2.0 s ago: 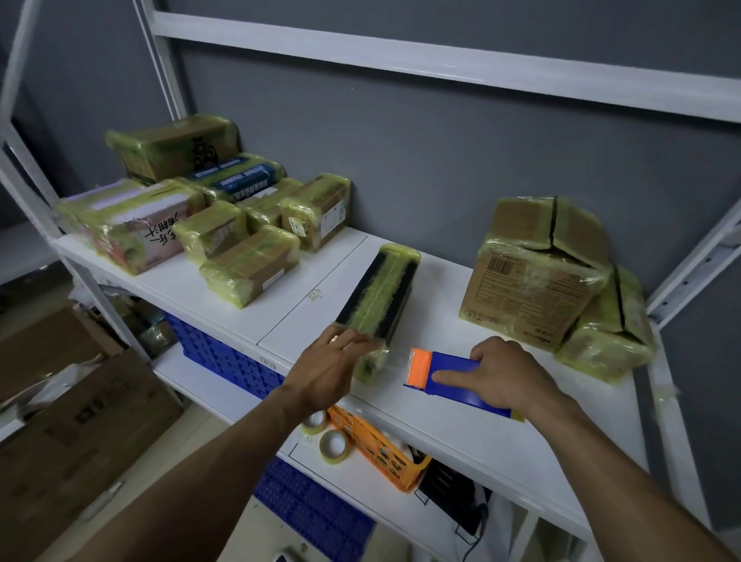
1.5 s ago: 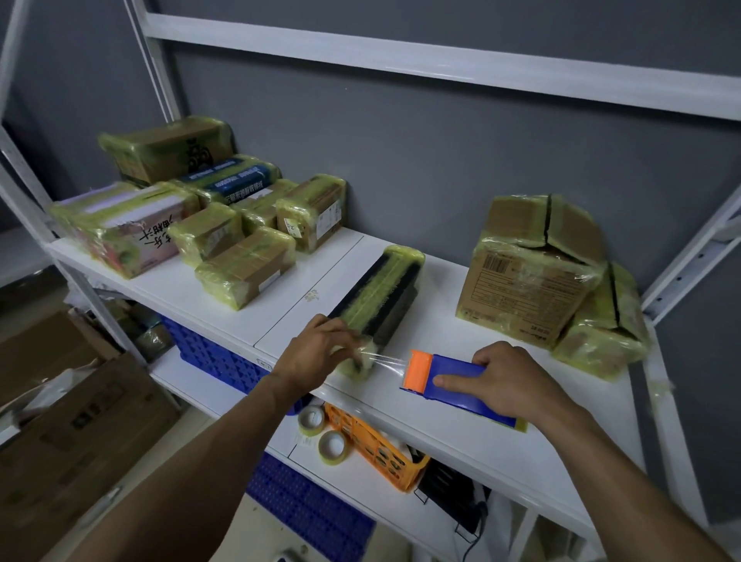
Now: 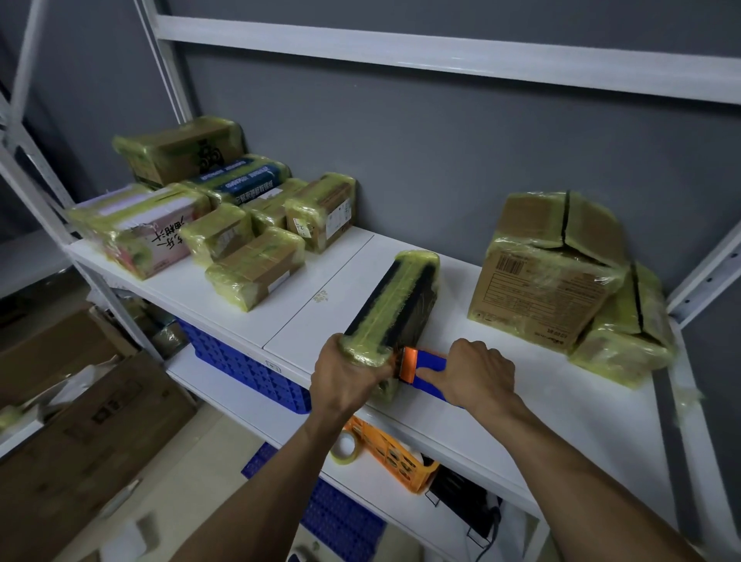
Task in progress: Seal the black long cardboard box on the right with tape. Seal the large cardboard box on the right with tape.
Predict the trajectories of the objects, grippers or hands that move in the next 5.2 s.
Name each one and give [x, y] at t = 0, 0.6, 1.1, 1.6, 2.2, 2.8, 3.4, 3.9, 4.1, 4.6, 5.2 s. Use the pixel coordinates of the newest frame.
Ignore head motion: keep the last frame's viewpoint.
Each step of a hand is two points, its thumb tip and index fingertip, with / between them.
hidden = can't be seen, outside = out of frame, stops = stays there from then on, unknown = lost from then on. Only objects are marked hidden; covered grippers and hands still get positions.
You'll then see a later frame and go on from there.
long black taped box: [394, 315] [363, 300] [340, 262] [341, 228] [339, 237] stops
blue and orange tape dispenser: [431, 373] [435, 345] [411, 318] [407, 296] [472, 275] [583, 273] [532, 234] [495, 212] [480, 223] [482, 225] [481, 229]
large brown cardboard box: [546, 275] [546, 275] [546, 275] [546, 275] [546, 275] [531, 266] [459, 274] [467, 317] stops
left hand: [395, 367]/[357, 345] [372, 340]/[315, 314] [344, 302]/[313, 278] [335, 253]/[312, 236] [438, 262]/[438, 236] [508, 238]/[509, 232] [467, 222]/[447, 208] [429, 258]/[439, 235] [415, 256]/[428, 229] [408, 193]/[426, 212] [421, 214]/[432, 221]
right hand: [416, 366]/[456, 364] [425, 339]/[460, 346] [401, 299]/[419, 328] [399, 280]/[413, 309] [478, 252]/[470, 276] [600, 245]/[574, 279] [548, 202]/[539, 254] [505, 176]/[505, 232] [474, 184]/[495, 231] [465, 193]/[504, 230] [470, 207]/[483, 236]

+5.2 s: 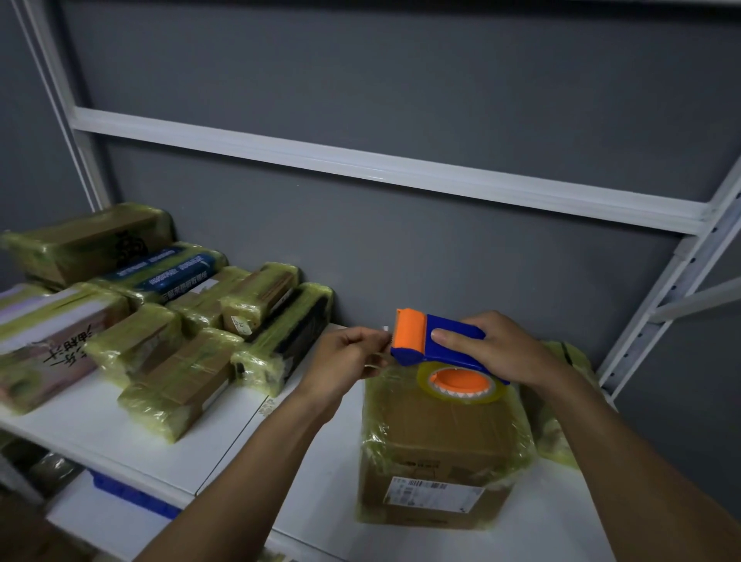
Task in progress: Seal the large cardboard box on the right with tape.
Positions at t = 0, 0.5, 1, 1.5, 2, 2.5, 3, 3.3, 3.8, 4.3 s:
blue and orange tape dispenser: [447, 351] [440, 337] [442, 348] [437, 358] [434, 365] [429, 365] [432, 364] [405, 360] [414, 360] [427, 368]
large brown cardboard box: [440, 440] [440, 440] [440, 440] [440, 440] [440, 440] [440, 440] [442, 434] [403, 439] [400, 442] [409, 445]
left hand: [384, 336]/[396, 344] [349, 316]/[358, 326] [315, 338]/[315, 352] [323, 374]/[323, 381] [340, 388]/[338, 397] [367, 389]/[357, 399] [388, 403]/[397, 383] [347, 370]/[357, 346] [345, 367]/[365, 346] [354, 367]/[381, 346]
right hand: [435, 332]/[447, 354] [421, 313]/[458, 339] [412, 323]/[451, 343] [397, 341]/[444, 333] [394, 346]/[440, 341] [398, 340]/[428, 332] [409, 309]/[439, 338] [397, 335]/[396, 319] [410, 336]/[409, 321] [414, 341]/[414, 324]

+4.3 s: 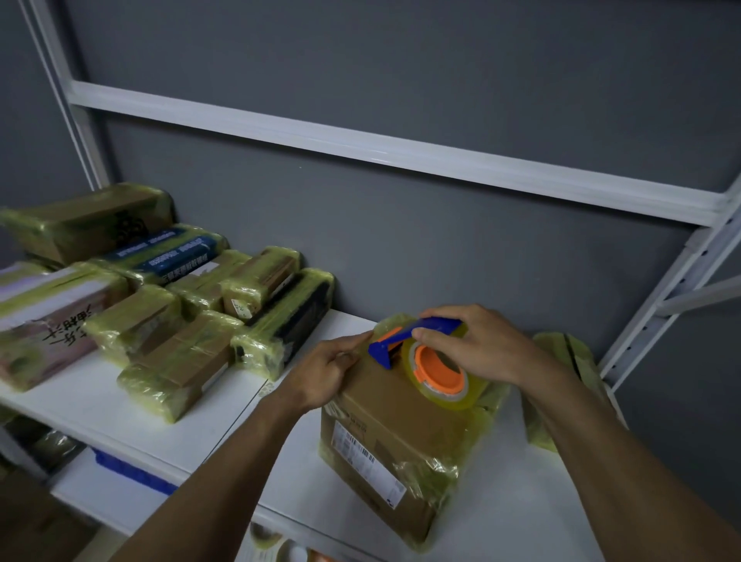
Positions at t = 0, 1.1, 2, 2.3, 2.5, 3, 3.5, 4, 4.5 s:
blue and orange tape dispenser: [428, 355] [442, 359] [469, 373] [464, 376] [463, 375] [471, 368] [492, 393] [489, 391] [508, 399]
large brown cardboard box: [408, 431] [404, 425] [405, 424] [407, 425] [407, 425] [405, 416] [403, 404] [401, 399] [404, 394]
left hand: [354, 352]/[381, 332] [357, 345]/[378, 324] [375, 343]/[392, 335] [378, 355]/[399, 334] [384, 365]/[405, 343] [383, 351]/[406, 335] [387, 344]/[404, 330] [416, 352]/[429, 332] [415, 344]/[429, 330]
right hand: [416, 327]/[416, 310] [428, 333]/[426, 323] [467, 346]/[461, 336] [448, 341]/[446, 345] [447, 338]/[448, 344] [459, 336]/[456, 324] [485, 360]/[484, 350] [485, 357]/[480, 354] [506, 369]/[500, 358]

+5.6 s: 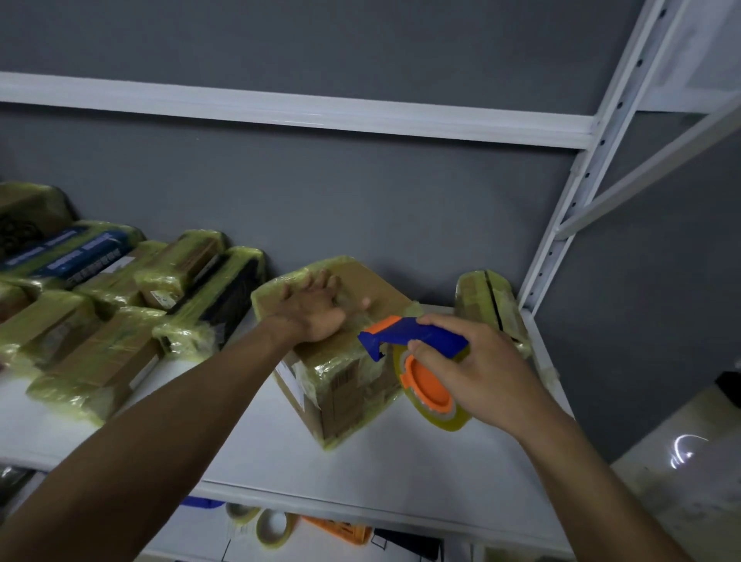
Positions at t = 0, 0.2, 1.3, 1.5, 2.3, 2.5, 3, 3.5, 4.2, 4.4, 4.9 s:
blue and orange tape dispenser: [418, 362] [416, 364] [405, 392] [406, 394] [421, 435] [424, 430] [440, 448] [405, 427] [394, 403] [398, 403] [389, 387]
large brown cardboard box: [336, 351] [335, 351] [335, 347] [334, 346] [342, 345] [338, 346] [338, 345] [338, 346] [337, 340] [338, 330] [335, 322]
left hand: [365, 298]/[336, 275] [370, 309]/[335, 277] [380, 317]/[345, 284] [381, 316]/[346, 285] [396, 323]/[377, 310] [408, 352]/[369, 317] [392, 344]/[369, 306] [388, 356]/[369, 303] [384, 342]/[369, 300] [377, 334]/[364, 291] [330, 337]/[318, 298]
right hand: [413, 342]/[414, 318] [413, 351]/[415, 320] [391, 405]/[404, 342] [391, 393]/[413, 336] [407, 431]/[418, 373] [409, 426]/[420, 368] [425, 452]/[439, 387] [392, 423]/[396, 375] [379, 405]/[389, 391] [383, 400]/[384, 371] [379, 415]/[393, 381]

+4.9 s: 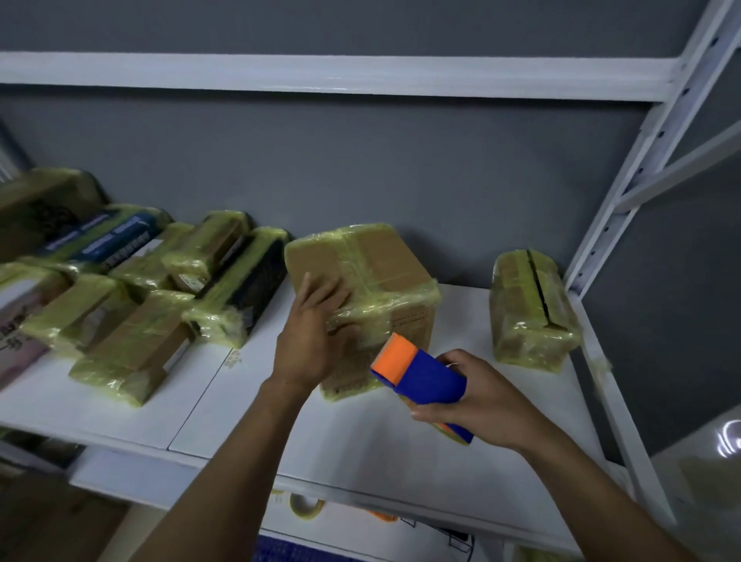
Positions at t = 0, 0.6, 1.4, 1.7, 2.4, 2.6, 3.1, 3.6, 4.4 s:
blue and orange tape dispenser: [423, 382] [402, 355] [385, 358] [371, 358] [377, 330] [360, 317] [379, 305] [372, 290] [374, 276]
large brown cardboard box: [362, 307] [366, 295] [366, 295] [366, 295] [366, 295] [366, 295] [366, 295] [366, 295] [368, 288]
left hand: [359, 326]/[345, 284] [354, 322]/[368, 332] [330, 319]/[337, 339] [317, 321]/[321, 329] [259, 307]/[260, 322] [253, 311]/[257, 324] [251, 316]/[254, 322] [279, 321]/[277, 331] [300, 300]/[328, 303]
right hand: [413, 414]/[427, 375] [402, 367]/[404, 345] [384, 369]/[383, 359] [364, 355]/[375, 362] [359, 337]/[397, 337] [326, 319]/[398, 314] [347, 316]/[399, 303] [338, 304]/[394, 279] [338, 289]/[391, 267]

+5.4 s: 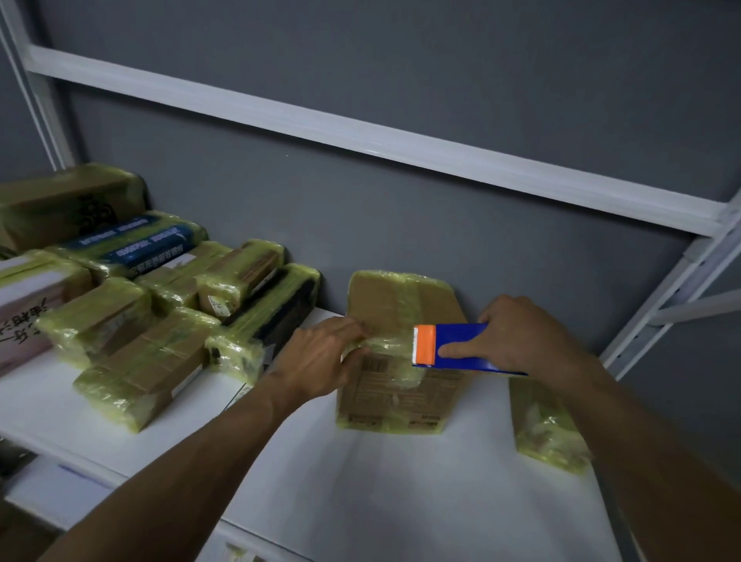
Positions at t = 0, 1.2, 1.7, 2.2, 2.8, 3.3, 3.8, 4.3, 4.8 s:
blue and orange tape dispenser: [461, 348] [472, 355] [465, 362] [483, 372] [490, 381] [492, 393] [478, 396] [514, 417] [475, 408]
large brown cardboard box: [402, 350] [395, 350] [390, 357] [387, 355] [387, 355] [376, 352] [378, 351] [366, 345] [365, 344]
left hand: [363, 349]/[368, 333] [373, 347]/[379, 337] [400, 365]/[410, 343] [393, 359]/[397, 349] [424, 370]/[428, 354] [389, 358]/[395, 353] [415, 378]/[429, 351] [396, 362]/[403, 351] [415, 367]/[407, 345]
right hand: [439, 356]/[484, 349] [451, 361]/[494, 352] [440, 366]/[482, 356] [459, 374]/[500, 369] [466, 378]/[512, 379] [467, 389]/[507, 390] [454, 391]/[497, 396] [490, 407]/[526, 414] [455, 402]/[493, 401]

